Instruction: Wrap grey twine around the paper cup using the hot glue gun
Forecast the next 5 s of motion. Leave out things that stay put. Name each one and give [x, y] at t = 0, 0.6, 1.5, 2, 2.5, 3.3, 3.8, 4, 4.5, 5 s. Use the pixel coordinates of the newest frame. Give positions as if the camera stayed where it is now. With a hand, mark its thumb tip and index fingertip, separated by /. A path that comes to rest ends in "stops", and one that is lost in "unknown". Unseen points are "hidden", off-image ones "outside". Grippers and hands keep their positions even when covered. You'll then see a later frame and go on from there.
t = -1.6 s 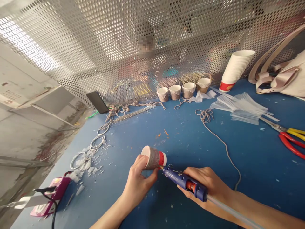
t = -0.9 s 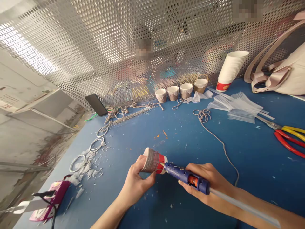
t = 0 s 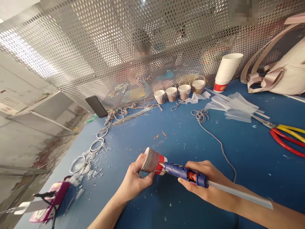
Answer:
twine-wrapped red and white paper cup: [154, 162] [153, 162] [163, 172] [161, 172] [165, 181] [166, 181] [166, 182] [166, 182] [166, 180] [163, 173]
blue hot glue gun: [187, 174] [188, 152] [186, 144] stops
long grey twine strand: [221, 143] [221, 143] [221, 143] [229, 162] [231, 163] stops
left hand: [153, 172]/[160, 172] [151, 171]/[154, 170] [162, 180]/[166, 179] [160, 180]/[162, 179] [164, 185]/[163, 185] [166, 186]/[163, 186] [155, 178]/[158, 189] [155, 177]/[161, 183] [162, 182]/[163, 182] [165, 181]/[163, 181]
right hand: [181, 176]/[189, 182] [185, 156]/[186, 162] [180, 189]/[176, 167] [172, 183]/[173, 174] [175, 174]/[175, 181] [173, 176]/[177, 183] [172, 177]/[177, 184] [171, 179]/[177, 183] [171, 179]/[177, 184] [172, 181]/[175, 186]

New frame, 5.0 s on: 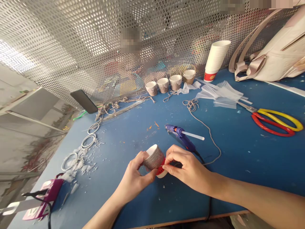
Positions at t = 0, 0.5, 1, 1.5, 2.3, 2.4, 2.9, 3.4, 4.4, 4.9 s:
twine-wrapped red and white paper cup: [156, 161] [153, 157] [153, 155] [154, 155] [155, 157] [154, 157] [155, 158] [144, 148] [128, 134] [115, 135]
long grey twine strand: [217, 146] [216, 146] [201, 165] [201, 165] [215, 148] [215, 148] [214, 148] [210, 144] [193, 127] [193, 127]
left hand: [157, 168]/[155, 168] [154, 165]/[153, 164] [150, 159]/[150, 163] [143, 158]/[149, 161] [155, 166]/[155, 162] [155, 168]/[156, 162] [153, 170]/[155, 167] [142, 160]/[144, 154] [127, 148]/[135, 139] [114, 149]/[121, 138]
right hand: [164, 166]/[166, 170] [174, 161]/[171, 164] [186, 142]/[192, 141] [179, 142]/[182, 138] [171, 158]/[168, 160] [164, 161]/[161, 162] [166, 153]/[166, 159] [207, 154]/[219, 171] unknown

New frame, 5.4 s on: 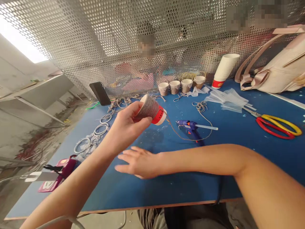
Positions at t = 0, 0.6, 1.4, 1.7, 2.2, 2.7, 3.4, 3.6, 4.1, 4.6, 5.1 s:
twine-wrapped red and white paper cup: [152, 110] [167, 128] [162, 133] [163, 133] [171, 139] [167, 134] [163, 132] [163, 132] [164, 133] [164, 135] [164, 136]
blue hot glue gun: [189, 126] [190, 126] [193, 133] [194, 132] [190, 134] [201, 132] [193, 140] [193, 142] [194, 140] [195, 140] [195, 136]
left hand: [152, 119]/[152, 115] [167, 133]/[168, 130] [164, 138]/[163, 138] [166, 139]/[165, 139] [176, 143]/[175, 145] [169, 140]/[168, 139] [163, 139]/[166, 137] [164, 139]/[166, 137] [163, 141]/[167, 138] [163, 142]/[166, 141] [162, 144]/[165, 142]

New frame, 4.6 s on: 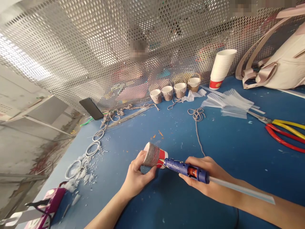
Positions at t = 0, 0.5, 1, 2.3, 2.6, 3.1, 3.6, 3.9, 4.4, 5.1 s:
twine-wrapped red and white paper cup: [155, 156] [156, 158] [156, 158] [155, 157] [155, 159] [158, 163] [158, 165] [162, 171] [166, 178] [166, 178]
blue hot glue gun: [188, 170] [189, 163] [189, 167] [192, 139] [187, 139] stops
long grey twine strand: [199, 143] [199, 143] [199, 143] [199, 143] [199, 143] [199, 143] [221, 169] [225, 170] stops
left hand: [155, 166]/[158, 164] [153, 168]/[157, 165] [154, 168]/[157, 166] [152, 165]/[155, 164] [153, 168]/[156, 164] [157, 173]/[160, 171] [158, 175]/[158, 180] [164, 180]/[167, 180] [166, 185]/[168, 186] [167, 187]/[167, 189]
right hand: [183, 172]/[189, 177] [184, 169]/[189, 175] [183, 171]/[189, 177] [186, 145]/[187, 149] [184, 145]/[186, 141] [188, 187]/[185, 170] [172, 186]/[173, 179] [176, 178]/[174, 184] [176, 176]/[177, 181] [176, 176]/[178, 183]

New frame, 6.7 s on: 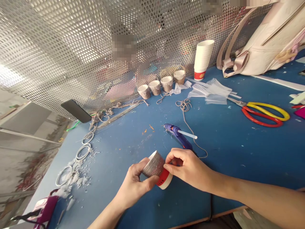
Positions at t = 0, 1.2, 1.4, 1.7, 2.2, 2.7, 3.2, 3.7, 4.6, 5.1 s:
twine-wrapped red and white paper cup: [158, 169] [159, 165] [158, 165] [159, 169] [159, 166] [157, 166] [157, 162] [155, 162] [152, 159] [152, 154]
left hand: [157, 175]/[156, 180] [158, 174]/[160, 167] [158, 172]/[160, 169] [159, 173]/[160, 170] [157, 173]/[157, 171] [157, 170]/[154, 171] [155, 170]/[154, 159] [154, 168]/[154, 166] [149, 164]/[148, 161] [149, 159]/[150, 155]
right hand: [166, 166]/[169, 170] [164, 166]/[168, 169] [163, 166]/[168, 170] [162, 165]/[168, 169] [163, 165]/[169, 169] [163, 167]/[162, 158] [162, 170]/[161, 154] [167, 163]/[162, 160] [181, 162]/[187, 177] [173, 161]/[169, 163]

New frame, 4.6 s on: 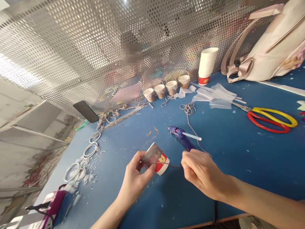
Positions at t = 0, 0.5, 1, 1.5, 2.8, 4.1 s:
left hand: [154, 163]/[152, 161] [154, 159]/[154, 155] [159, 163]/[159, 157] [156, 163]/[160, 159] [154, 163]/[154, 153] [156, 171]/[160, 156]
right hand: [185, 163]/[191, 177] [177, 162]/[173, 163] [164, 162]/[166, 167] [166, 160]/[170, 167] [171, 160]/[165, 166] [169, 167]/[169, 172]

